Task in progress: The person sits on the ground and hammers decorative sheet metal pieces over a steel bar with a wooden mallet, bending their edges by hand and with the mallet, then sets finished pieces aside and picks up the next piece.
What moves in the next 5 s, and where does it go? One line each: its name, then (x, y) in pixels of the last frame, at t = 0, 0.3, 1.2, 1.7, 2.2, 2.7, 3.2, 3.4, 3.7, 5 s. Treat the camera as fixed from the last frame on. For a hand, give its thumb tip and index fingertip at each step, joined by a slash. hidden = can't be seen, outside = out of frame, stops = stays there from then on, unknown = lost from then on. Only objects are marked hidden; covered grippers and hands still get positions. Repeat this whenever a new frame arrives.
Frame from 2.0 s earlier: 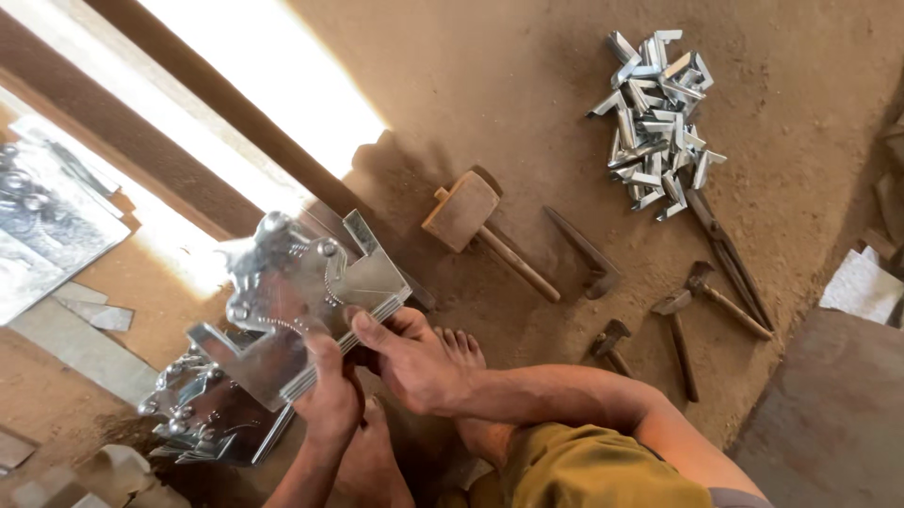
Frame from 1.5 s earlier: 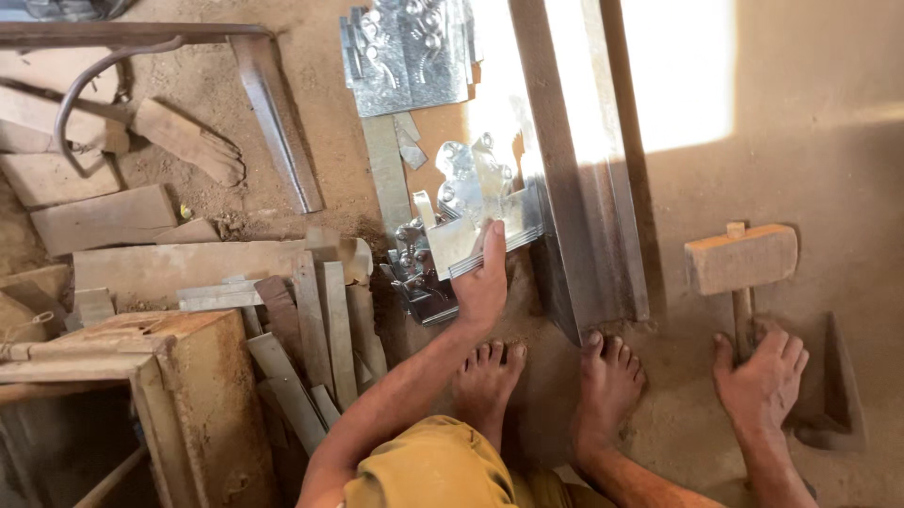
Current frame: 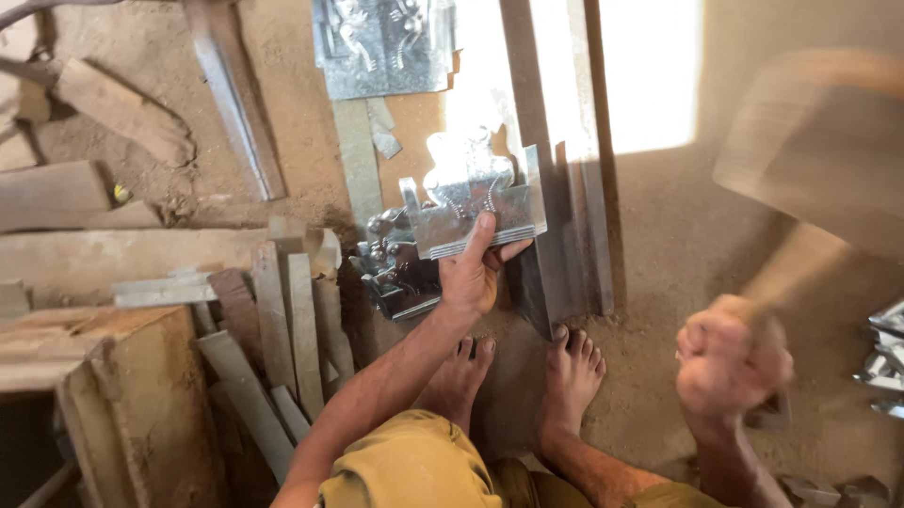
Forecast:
wooden mallet: (819, 176) (742, 170) (727, 234) (610, 205) (620, 207) (852, 186) (695, 210) (694, 211) (693, 211) (702, 253)
stack of embossed sheet metal pieces: (473, 198) (477, 195) (521, 242) (494, 234) (490, 232) (489, 228) (467, 229) (430, 264) (427, 265) (462, 262)
left hand: (486, 218)/(489, 200) (486, 218)/(491, 199) (497, 258)/(505, 224) (495, 212)/(506, 187) (489, 209)/(499, 188) (487, 209)/(502, 176) (440, 247)/(429, 230) (434, 295)/(417, 287) (436, 298)/(450, 309) (406, 44)/outside
right hand: (694, 315)/(680, 312) (634, 299)/(638, 303) (689, 318)/(681, 314) (629, 293)/(605, 308) (645, 296)/(646, 311) (723, 310)/(682, 319) (669, 297)/(695, 300) (672, 301)/(698, 295) (673, 292)/(699, 298) (685, 328)/(718, 331)

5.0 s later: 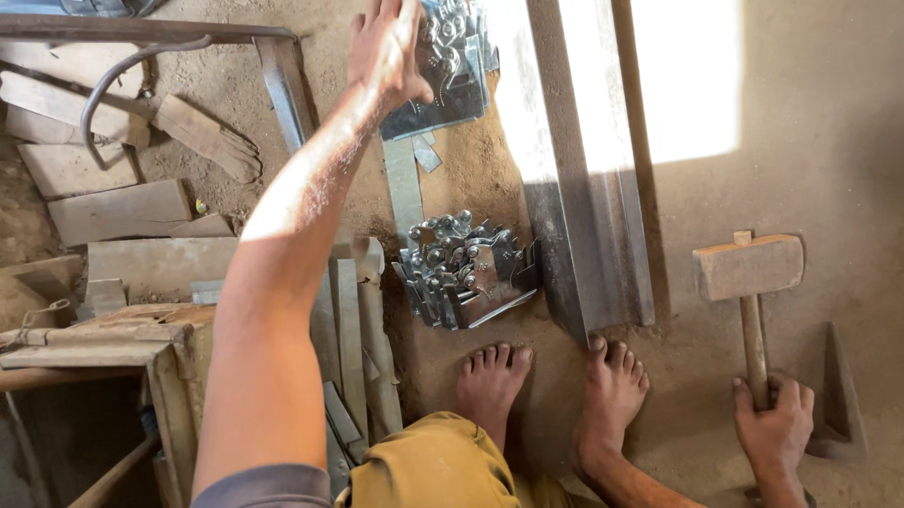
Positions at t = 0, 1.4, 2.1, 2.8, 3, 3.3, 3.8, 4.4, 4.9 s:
stack of embossed sheet metal pieces: (444, 71) (431, 70) (655, 231) (642, 277) (637, 261) (641, 270) (638, 271) (630, 225) (575, 239)
left hand: (451, 93)/outside (432, 81)/(436, 13) (610, 201)/(615, 161) (620, 281)/(666, 169) (613, 267)/(643, 166) (615, 277)/(660, 174) (610, 283)/(661, 179) (686, 199)/(670, 181) (568, 262)/(579, 250)
right hand: (731, 364)/(768, 369) (723, 328)/(755, 309) (653, 300)/(678, 264) (640, 308)/(653, 297) (630, 302)/(641, 295) (629, 310)/(638, 304) (630, 309)/(635, 299) (646, 233)/(665, 211) (601, 278)/(584, 269)

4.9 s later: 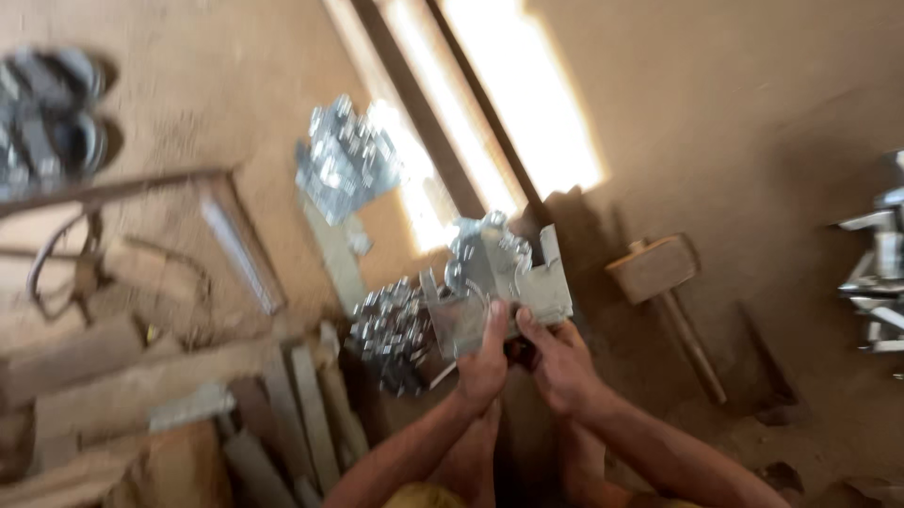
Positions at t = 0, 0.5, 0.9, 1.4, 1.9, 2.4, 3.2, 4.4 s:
wooden mallet: (662, 286) (660, 286) (664, 260) (569, 249) (553, 252) (571, 241) (684, 273) (569, 260)
stack of embossed sheet metal pieces: (497, 289) (426, 290) (435, 280) (440, 276) (441, 276) (441, 277) (440, 277) (471, 321)
left hand: (495, 311)/(503, 298) (451, 288)/(446, 284) (451, 292)/(455, 282) (457, 289)/(461, 278) (460, 288)/(460, 271) (461, 287)/(459, 270) (460, 287)/(459, 274) (460, 306)/(474, 272)
right hand: (526, 318)/(511, 314) (659, 330)/(690, 321) (647, 348)/(649, 336) (594, 338)/(586, 341) (583, 339)/(574, 340) (611, 314)/(621, 334) (632, 345)/(629, 358) (615, 345)/(606, 366)

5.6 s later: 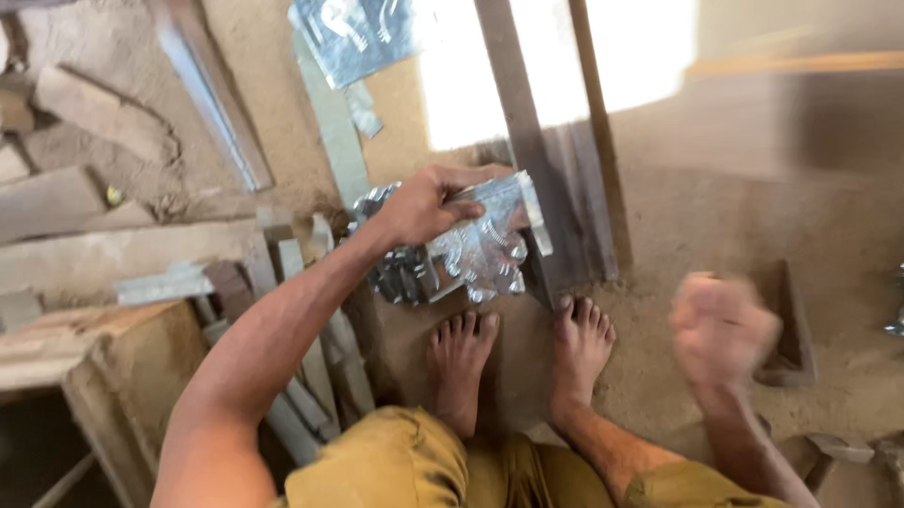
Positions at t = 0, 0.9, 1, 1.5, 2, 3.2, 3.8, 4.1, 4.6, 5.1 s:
wooden mallet: (763, 148) (718, 208) (721, 207) (718, 234) (718, 241) stops
stack of embossed sheet metal pieces: (487, 236) (441, 250) (449, 250) (457, 256) (457, 256) (457, 256) (457, 256) (457, 256) hidden hidden
stack of embossed sheet metal pieces: (360, 34) (360, 34) (360, 34) (360, 34) (377, 6) (603, 234) (615, 238) (633, 211) (437, 203) (451, 205)
left hand: (473, 215)/(499, 178) (447, 288)/(446, 277) (449, 278)/(455, 272) (435, 110)/(415, 90) (391, 22)/outside (553, 243)/(619, 125) (573, 227)/(576, 154) (591, 381)/(602, 339) (456, 231)/(468, 228) (474, 222)/(470, 203)
right hand: (716, 299)/(683, 312) (671, 277)/(706, 272) (672, 271)/(707, 268) (684, 295)/(725, 295) (682, 319)/(726, 311) (593, 282)/(596, 273) (607, 270)/(616, 257) (622, 248)/(620, 240) (594, 263)/(591, 260) (688, 311)/(706, 306)

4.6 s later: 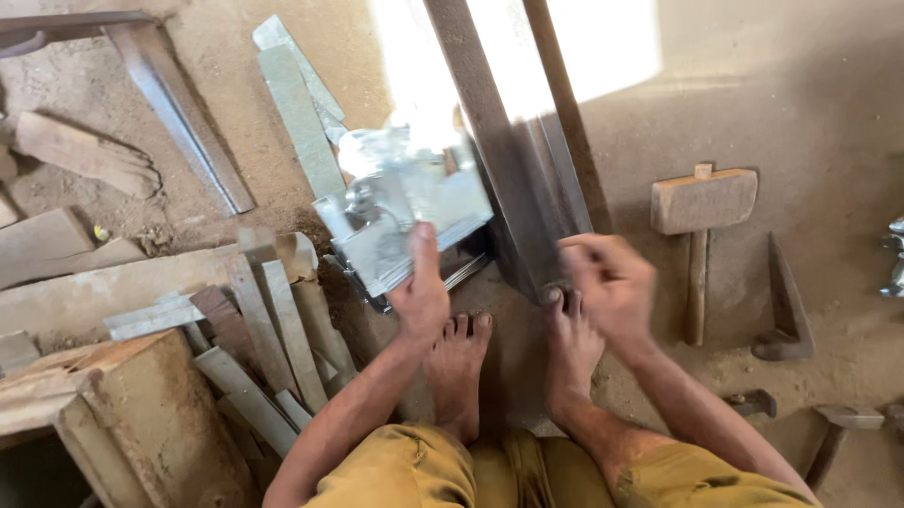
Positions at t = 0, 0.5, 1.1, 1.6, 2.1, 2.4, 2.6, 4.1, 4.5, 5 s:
wooden mallet: (702, 223) (703, 219) (567, 184) (734, 253) (616, 155) (582, 219) (846, 292) (583, 208) (853, 459) (596, 228)
stack of embossed sheet metal pieces: (410, 209) (424, 209) (441, 205) (441, 204) (441, 202) (444, 204) (444, 203) (477, 264) stops
left hand: (437, 235)/(450, 231) (453, 224)/(448, 206) (462, 221)/(462, 198) (463, 222)/(463, 202) (464, 221)/(461, 200) (466, 224)/(463, 201) (464, 222)/(463, 200) (465, 243)/(500, 203) (473, 243)/(501, 202) (465, 244)/(500, 202)
right hand: (577, 253)/(574, 250) (680, 292)/(698, 286) (605, 276)/(584, 283) (641, 289)/(630, 274) (648, 265)/(639, 262) (613, 290)/(622, 291) (687, 324)/(675, 318) (622, 302)/(616, 321) (588, 316)/(589, 301) (590, 301)/(591, 289)

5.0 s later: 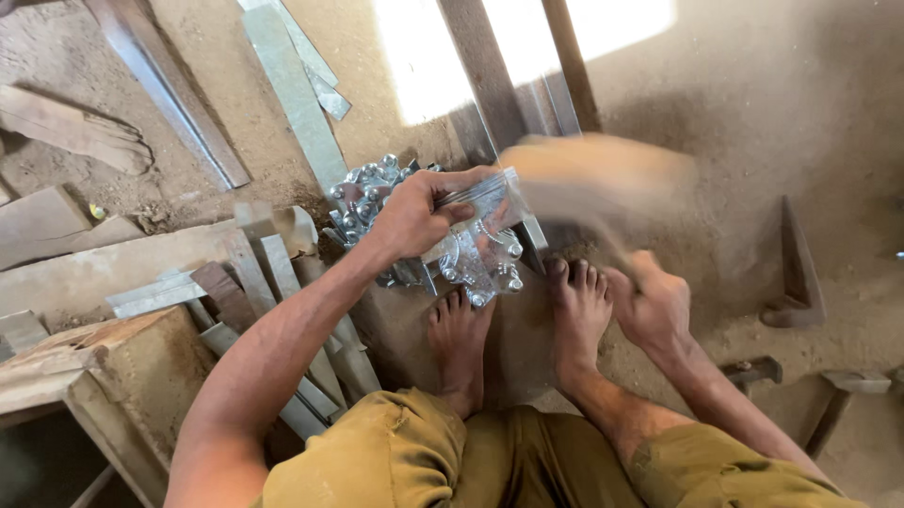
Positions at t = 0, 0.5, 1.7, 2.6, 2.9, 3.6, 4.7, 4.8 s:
wooden mallet: (600, 195) (676, 172) (718, 156) (718, 156) (718, 156) (718, 156) (750, 192) (751, 190)
stack of embossed sheet metal pieces: (480, 234) (480, 230) (452, 250) (444, 233) (443, 228) (368, 101) (384, 114) (379, 133)
pile of bent sheet metal pieces: (370, 209) (370, 209) (370, 209) (400, 236) (406, 234) (328, 87) (333, 67) (333, 67)
left hand: (464, 214)/(500, 169) (468, 211)/(492, 167) (455, 283)/(449, 272) (399, 132)/(362, 143) (446, 148)/(383, 175) outside (359, 104)/(351, 90) (348, 88)/(350, 84)
right hand: (593, 270)/(594, 258) (663, 271)/(650, 282) (621, 262)/(630, 259) (460, 240)/(445, 239) (455, 240)/(442, 233) (365, 143)/(372, 129) (737, 248)/(767, 237) (718, 231)/(745, 214)

